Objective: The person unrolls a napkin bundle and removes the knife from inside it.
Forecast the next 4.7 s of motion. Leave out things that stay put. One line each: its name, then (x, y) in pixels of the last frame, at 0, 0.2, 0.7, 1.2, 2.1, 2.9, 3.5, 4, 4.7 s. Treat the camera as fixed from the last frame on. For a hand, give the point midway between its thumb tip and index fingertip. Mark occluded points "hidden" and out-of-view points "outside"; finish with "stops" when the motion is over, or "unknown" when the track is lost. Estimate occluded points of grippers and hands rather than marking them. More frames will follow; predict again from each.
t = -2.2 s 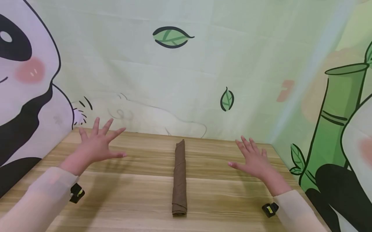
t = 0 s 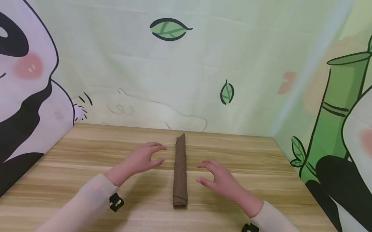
left hand: (165, 151) (169, 152) (176, 154) (179, 157) stops
right hand: (194, 168) (189, 169) (182, 172) (179, 171) (178, 172) (179, 170) (180, 170) (181, 170) (184, 173)

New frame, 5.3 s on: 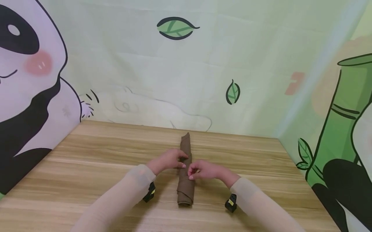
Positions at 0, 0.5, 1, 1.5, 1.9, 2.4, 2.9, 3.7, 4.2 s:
left hand: (184, 158) (185, 159) (185, 159) (185, 159) (185, 163) (188, 176) (188, 194) (186, 195) (179, 188)
right hand: (188, 173) (195, 178) (203, 184) unknown

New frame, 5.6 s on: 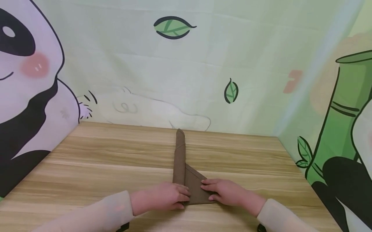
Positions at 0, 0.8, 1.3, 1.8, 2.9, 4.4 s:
left hand: (184, 197) (173, 190) (171, 190) (183, 191) (166, 188) (176, 183)
right hand: (201, 186) (207, 185) (211, 185) (211, 185) (218, 185) unknown

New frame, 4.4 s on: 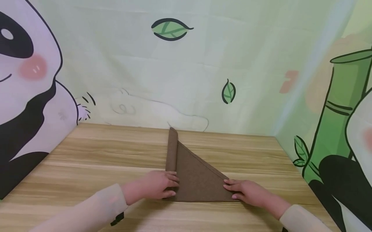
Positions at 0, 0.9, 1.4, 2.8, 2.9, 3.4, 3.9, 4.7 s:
left hand: (175, 183) (166, 183) (176, 182) (157, 183) (156, 183) (164, 179) (163, 181) (153, 178)

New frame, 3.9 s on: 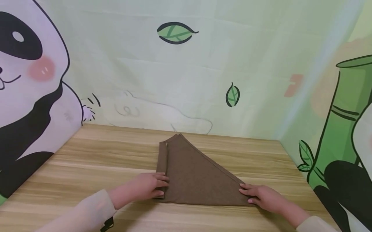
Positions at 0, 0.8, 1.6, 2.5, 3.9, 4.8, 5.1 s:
brown cloth napkin: (192, 176) (189, 176) (186, 176) (187, 175) (183, 176) stops
silver table knife: hidden hidden (156, 148) (156, 148) (143, 151) stops
left hand: (166, 183) (156, 180) (148, 181) (160, 182) (137, 182) (143, 176) (138, 176)

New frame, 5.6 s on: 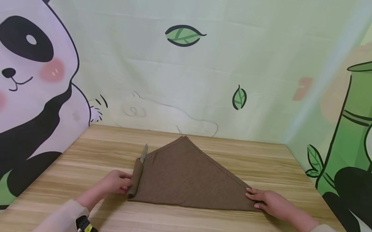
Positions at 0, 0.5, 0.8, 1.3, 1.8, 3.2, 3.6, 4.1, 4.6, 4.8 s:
silver table knife: (143, 156) (140, 158) (140, 158) (139, 160) (134, 163) (129, 166) (125, 166) (121, 167) stops
left hand: (134, 175) (131, 175) (139, 175) (135, 175) (130, 174) (127, 178) (122, 177) (116, 178) stops

